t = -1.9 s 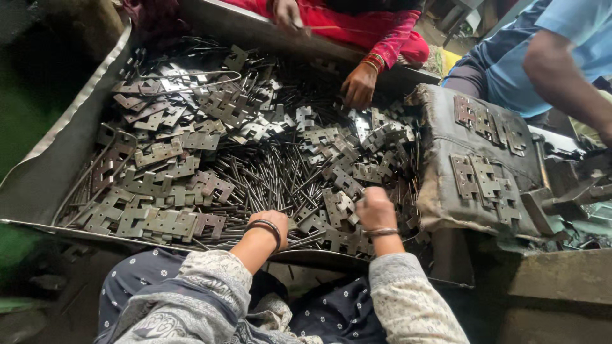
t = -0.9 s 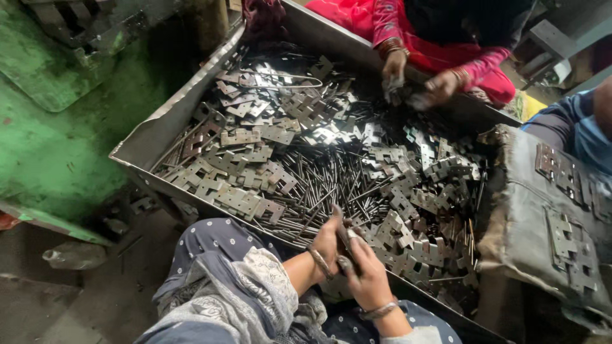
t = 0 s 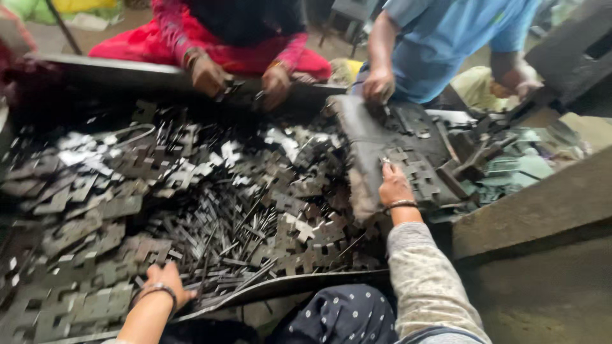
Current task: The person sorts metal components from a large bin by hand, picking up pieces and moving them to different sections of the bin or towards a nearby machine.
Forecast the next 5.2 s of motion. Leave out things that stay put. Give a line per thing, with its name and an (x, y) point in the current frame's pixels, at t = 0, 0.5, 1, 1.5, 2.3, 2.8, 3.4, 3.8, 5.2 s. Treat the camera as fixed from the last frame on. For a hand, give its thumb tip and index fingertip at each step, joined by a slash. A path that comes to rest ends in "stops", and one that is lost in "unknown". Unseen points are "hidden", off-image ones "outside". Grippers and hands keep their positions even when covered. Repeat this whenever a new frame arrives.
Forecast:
notched steel hinge leaf: (151, 251) (192, 215) (222, 247) (184, 238) (240, 239) (394, 152) hidden hidden hidden
notched steel hinge leaf: hidden hidden (286, 230) (332, 217) (258, 250) (396, 156) hidden hidden hidden
notched steel hinge leaf: hidden hidden hidden hidden hidden hidden (125, 218) (237, 236) (313, 221)
left hand: (197, 291)/(170, 267) (187, 248)/(180, 225) (212, 253)/(211, 249) (195, 247)/(194, 242) (240, 238)/(241, 242) (186, 261)/(169, 244) (139, 232)/(137, 225) (237, 244)/(233, 241) (149, 290)/(141, 285)
right hand: (388, 176)/(384, 159) (293, 239)/(297, 216) (284, 240)/(286, 225) (339, 222)/(338, 206) (262, 260)/(255, 239) (399, 170)/(402, 149) (296, 231)/(285, 209) (303, 241)/(300, 229) (320, 235)/(316, 219)

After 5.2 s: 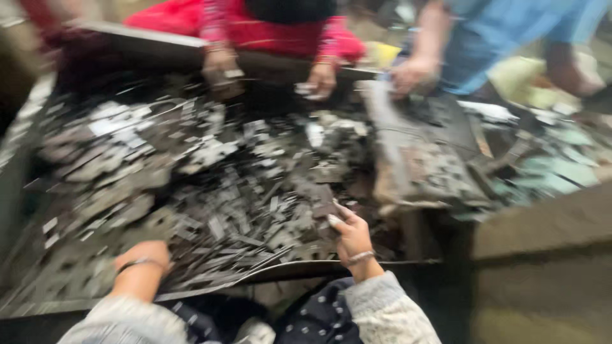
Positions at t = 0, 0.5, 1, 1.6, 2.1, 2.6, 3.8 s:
notched steel hinge leaf: (325, 203) (441, 139) hidden hidden hidden hidden hidden
notched steel hinge leaf: hidden hidden (173, 194) (239, 249) (199, 218) (250, 247) hidden
notched steel hinge leaf: hidden hidden hidden (327, 203) (327, 201) (260, 264) hidden
left hand: (166, 258)/(158, 253) (210, 242)/(198, 226) (210, 207)/(203, 205) (231, 264)/(229, 253) (203, 218)/(205, 215) (240, 230)/(264, 228) (167, 245)/(159, 231)
right hand: (331, 216)/(329, 200) (444, 152)/(447, 136) (364, 164)/(357, 148) (325, 231)/(312, 223) (336, 215)/(331, 203) (277, 252)/(246, 239) (342, 202)/(326, 189)

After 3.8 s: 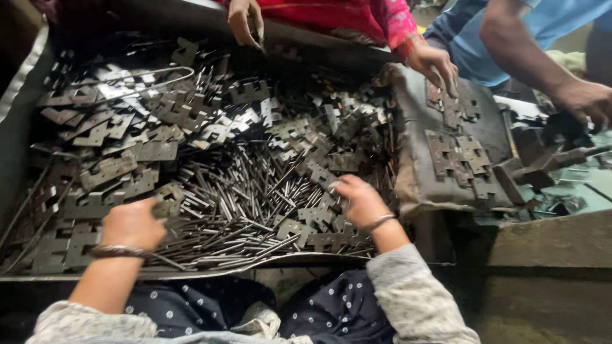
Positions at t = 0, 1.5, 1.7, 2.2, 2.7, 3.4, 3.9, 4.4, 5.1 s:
notched steel hinge leaf: (167, 201) (181, 203) (222, 207) (314, 181) (454, 144) hidden hidden hidden hidden
notched steel hinge leaf: hidden (292, 189) (277, 200) (317, 192) (458, 146) hidden hidden hidden hidden
notched steel hinge leaf: hidden hidden hidden hidden hidden (197, 197) (243, 213) (248, 191) (480, 138)
notched steel hinge leaf: hidden hidden hidden hidden hidden (292, 227) (262, 199) (263, 197) (481, 141)
left hand: (164, 222)/(157, 207) (206, 218)/(200, 187) (238, 228)/(236, 195) (227, 220)/(222, 209) (215, 225)/(216, 225) (217, 201)/(220, 197) (257, 218)/(260, 205) (247, 201)/(251, 198) (188, 205)/(171, 200)
right hand: (353, 198)/(337, 183) (298, 200)/(297, 191) (282, 214)/(279, 202) (324, 202)/(324, 191) (449, 153)/(454, 149) (297, 237)/(295, 213) (289, 220)/(272, 216) (274, 215)/(268, 190) (479, 153)/(482, 141)

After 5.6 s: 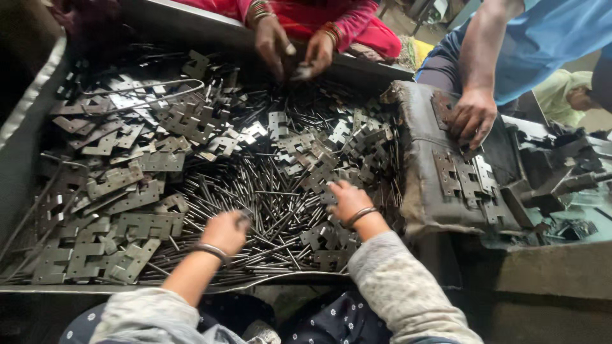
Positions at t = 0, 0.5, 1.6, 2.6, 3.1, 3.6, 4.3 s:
notched steel hinge leaf: (244, 219) (264, 246) (323, 216) hidden hidden hidden hidden
notched steel hinge leaf: hidden (352, 214) (331, 234) hidden hidden hidden hidden
notched steel hinge leaf: hidden hidden hidden (230, 193) (271, 225) (223, 197) (341, 196)
notched steel hinge leaf: hidden hidden hidden hidden (348, 212) (365, 228) (347, 210)
left hand: (246, 226)/(247, 223) (252, 245)/(256, 242) (212, 228)/(208, 222) (240, 215)/(236, 170) (260, 226)/(259, 226) (238, 195)/(245, 195) (205, 229)/(202, 228)
right hand: (334, 208)/(331, 184) (352, 215)/(352, 210) (341, 236)/(334, 216) (328, 235)/(327, 214) (342, 215)/(346, 213) (371, 220)/(367, 213) (359, 222)/(356, 200)

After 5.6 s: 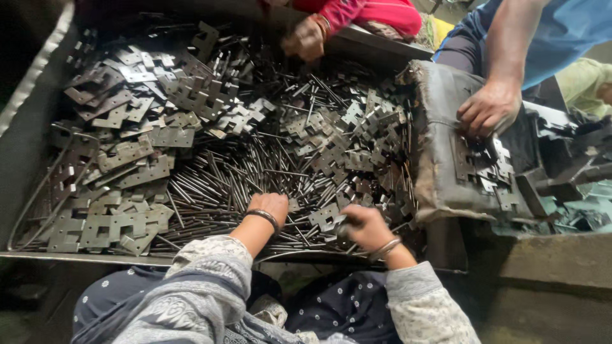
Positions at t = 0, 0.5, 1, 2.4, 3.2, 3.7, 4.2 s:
notched steel hinge leaf: (291, 204) (269, 202) (313, 195) hidden hidden hidden hidden
notched steel hinge leaf: (344, 227) (342, 209) (326, 203) hidden hidden hidden hidden
notched steel hinge leaf: hidden hidden hidden (279, 171) (314, 211) (420, 168) (576, 158)
notched steel hinge leaf: hidden hidden hidden (341, 226) (320, 220) (427, 171) (590, 165)
left hand: (280, 210)/(280, 207) (287, 214)/(292, 193) (310, 213)/(301, 195) (276, 159)/(285, 149) (306, 179)/(325, 192) (191, 214)/(169, 189) (212, 173)/(198, 151)
right hand: (347, 227)/(340, 217) (350, 220)/(341, 206) (335, 222)/(331, 197) (344, 232)/(336, 221) (325, 228)/(321, 206) (433, 185)/(431, 167) (576, 170)/(597, 162)

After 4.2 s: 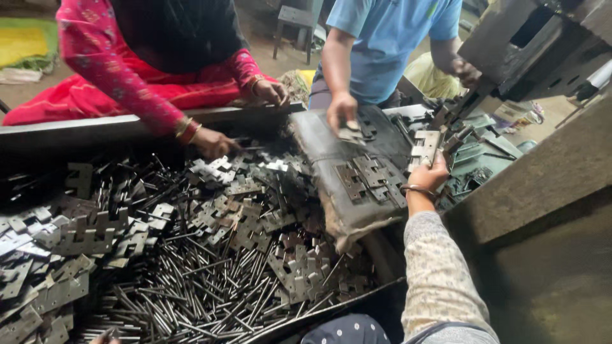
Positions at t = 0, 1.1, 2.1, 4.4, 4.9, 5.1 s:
left hand: (116, 325)/(94, 309) outside/(190, 341) (231, 313)/(213, 307) (286, 276)/(282, 278) (317, 288)/(309, 277) (332, 282)/(321, 275)
right hand: (425, 158)/(434, 147) (272, 300)/(274, 280) (267, 300)/(269, 296) unknown

